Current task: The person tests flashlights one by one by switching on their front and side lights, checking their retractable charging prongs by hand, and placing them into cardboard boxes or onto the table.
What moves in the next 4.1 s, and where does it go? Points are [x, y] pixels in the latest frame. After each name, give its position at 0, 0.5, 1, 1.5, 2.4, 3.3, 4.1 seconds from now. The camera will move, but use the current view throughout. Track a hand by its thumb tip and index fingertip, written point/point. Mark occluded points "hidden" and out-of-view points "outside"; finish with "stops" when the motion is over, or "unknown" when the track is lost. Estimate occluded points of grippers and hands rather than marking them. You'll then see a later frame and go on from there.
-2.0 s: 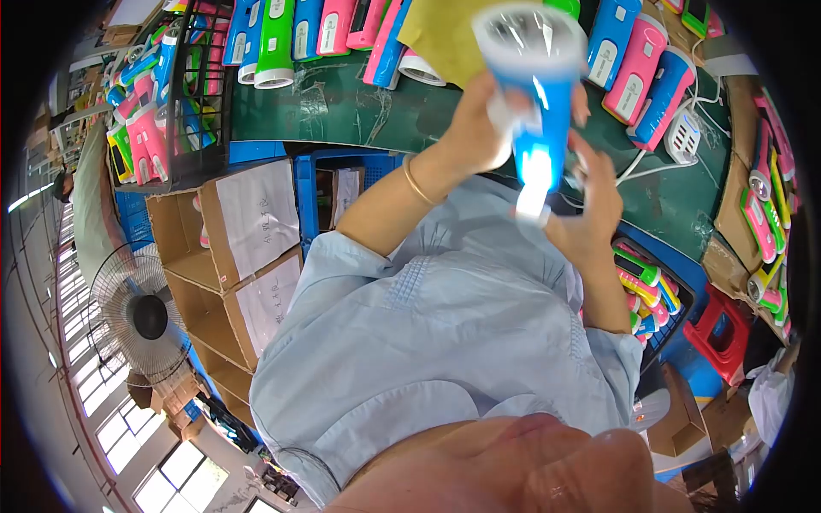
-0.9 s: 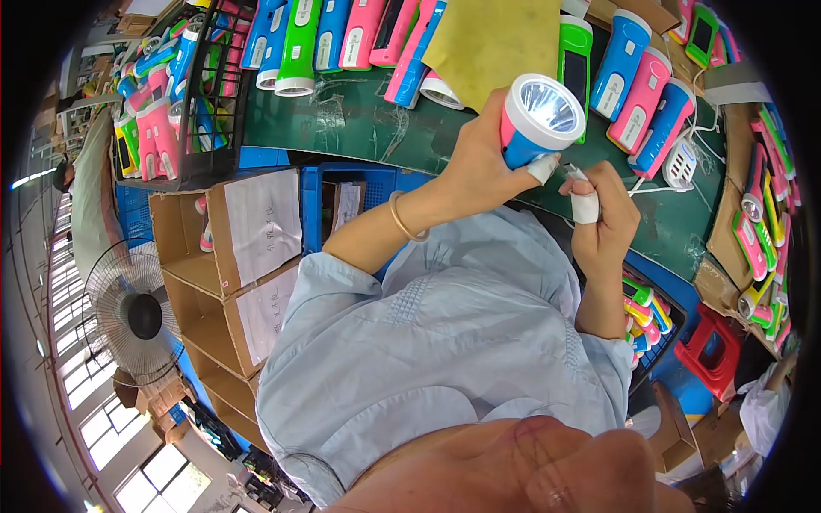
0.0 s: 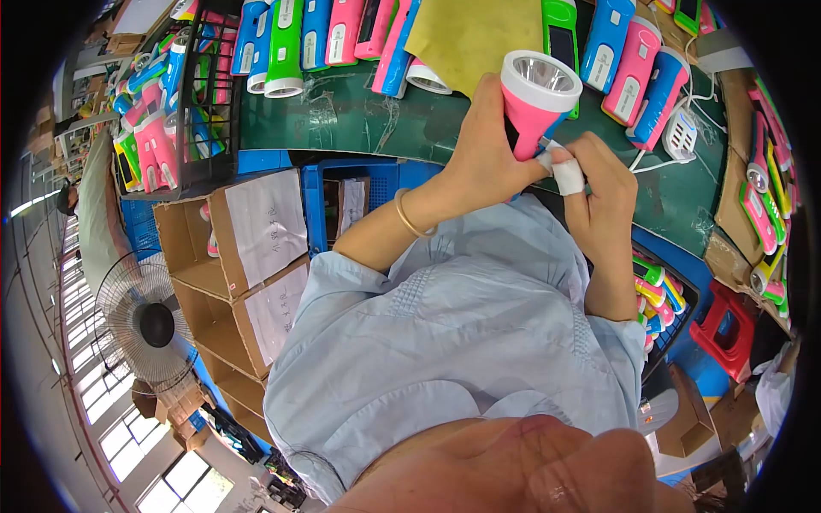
blue and pink flashlight: [535, 109] [517, 81] [557, 157] [552, 164] [555, 158] [555, 159] [580, 137]
white charging cable: [638, 164] [633, 157] [640, 147] [645, 174] hidden hidden hidden
left hand: [558, 160]/[526, 87] [548, 126]/[505, 64] [575, 188]/[551, 121] [577, 215]/[581, 138] [552, 189]/[569, 164] [554, 183]/[576, 159] [583, 172]/[587, 93]
right hand: [552, 153]/[565, 160] [575, 148]/[576, 138] [490, 164]/[555, 106] [505, 197]/[544, 114] [517, 189]/[586, 110] [528, 196]/[588, 119] [570, 138]/[622, 90]

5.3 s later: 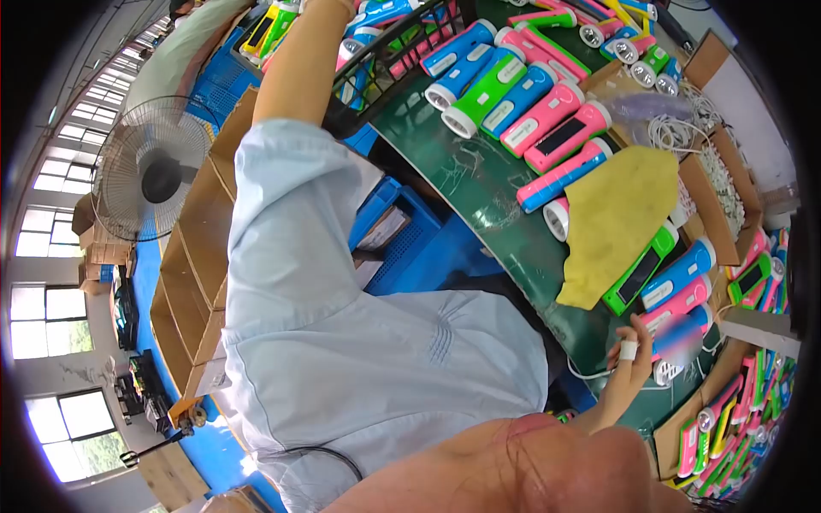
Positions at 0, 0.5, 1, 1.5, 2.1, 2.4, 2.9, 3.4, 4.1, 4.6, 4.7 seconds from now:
green and pink flashlight: [544, 19] [544, 19] [544, 19] [566, 16] [595, 14] [647, 363] [603, 278] [637, 244] [612, 261] [577, 288] [558, 362]
white charging cable: hidden [583, 376] [581, 378] [577, 375] [571, 373] [581, 375] [571, 367] [573, 371] [576, 369] [611, 369] [618, 368]

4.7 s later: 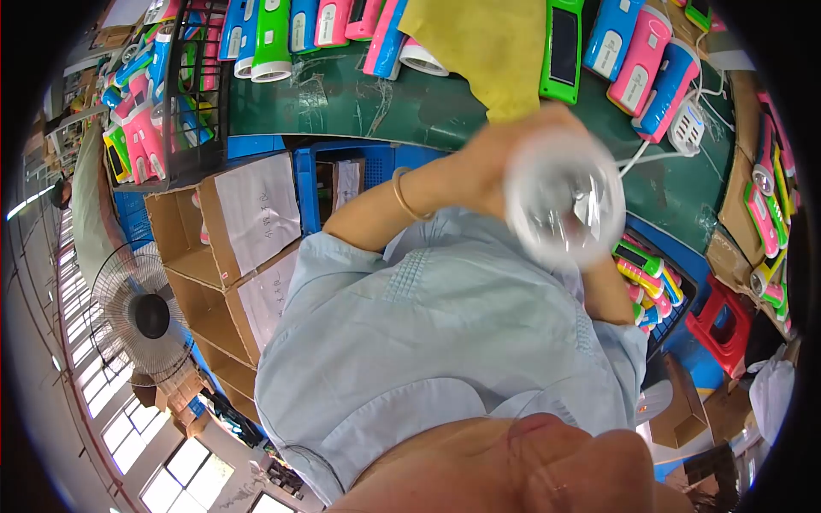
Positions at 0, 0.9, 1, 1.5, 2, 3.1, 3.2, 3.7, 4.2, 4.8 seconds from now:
green and pink flashlight: [562, 195] [537, 118] [535, 112] [547, 87] [523, 105] [604, 101] [720, 133] hidden hidden hidden
pink and yellow flashlight: hidden hidden hidden hidden hidden hidden hidden outside outside [529, 75]
white charging cable: [631, 163] [577, 195] [574, 194] [641, 149] [631, 160] [581, 197] [611, 186] [611, 186] [597, 193] [628, 160]
left hand: [543, 225]/[594, 152] [561, 157]/[539, 79] [561, 152]/[537, 78] [568, 133]/[534, 55] [515, 31]/[533, 29] outside outside outside unknown
right hand: [527, 193]/[540, 154] [588, 166]/[582, 172] [576, 145]/[578, 155] [563, 119]/[573, 123] [539, 126]/[534, 96] [619, 123]/[605, 106] [720, 138]/[707, 123] unknown

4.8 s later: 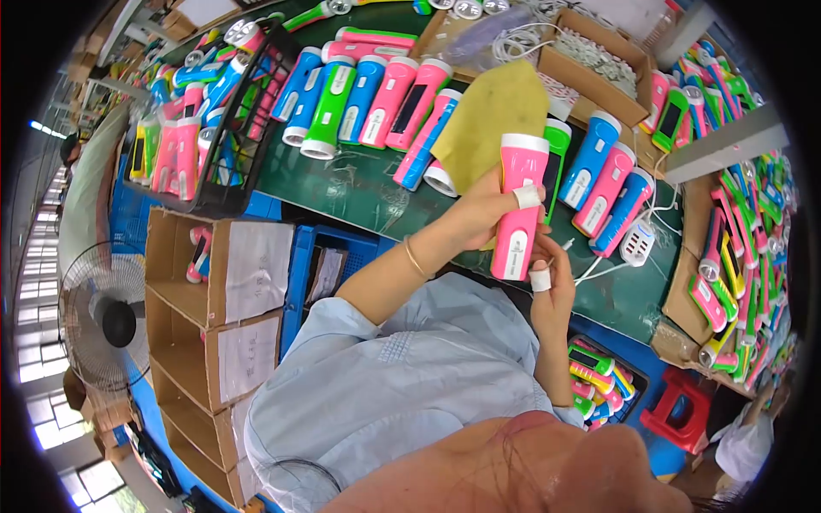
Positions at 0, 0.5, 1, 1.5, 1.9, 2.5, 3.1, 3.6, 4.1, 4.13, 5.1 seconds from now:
pink and yellow flashlight: [518, 208] [539, 180] [528, 170] [524, 204] [548, 270] [523, 235] [528, 225] [531, 203] [693, 220] [706, 231] hidden
white charging cable: [584, 273] [540, 301] [545, 300] [586, 271] [598, 260] [540, 299] [596, 263] [594, 265] [570, 284] stops
left hand: [536, 182]/[541, 182] [560, 154]/[559, 153] [539, 139]/[543, 139] [520, 154]/[547, 165] [540, 293]/[558, 234] [537, 261]/[532, 206] [540, 254]/[529, 201] [534, 213]/[549, 156] [462, 89]/[479, 78] [453, 74]/[461, 61] [409, 9]/outside
right hand: [534, 259]/[539, 236] [568, 255]/[563, 239] [559, 227]/[560, 219] [512, 283]/[513, 266] [509, 275]/[532, 240] [556, 265]/[546, 272] [542, 243]/[545, 244] [541, 250]/[550, 229] [670, 242]/[677, 242] [688, 248]/[690, 251] [604, 204]/[598, 190]

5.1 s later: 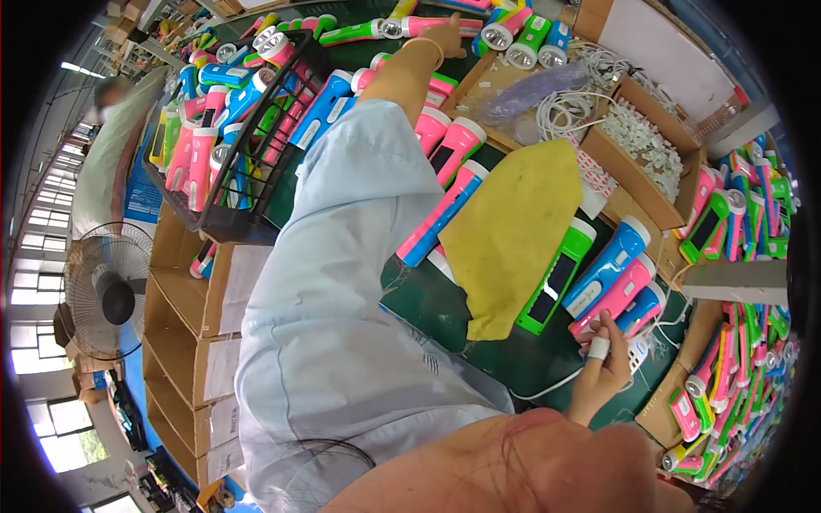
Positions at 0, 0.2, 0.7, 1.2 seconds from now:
pink flashlight with white rim: [431, 27] [443, 27] [440, 38] [470, 33]
white charging cable: [545, 390] [541, 395] [526, 399] [523, 403]
left hand: [458, 43]/[459, 20] [453, 30]/[458, 4] [446, 54]/[431, 27] [429, 13]/outside
right hand: [603, 332]/[602, 314] [591, 350]/[589, 335] [560, 349]/[558, 334] [556, 369]/[559, 353]

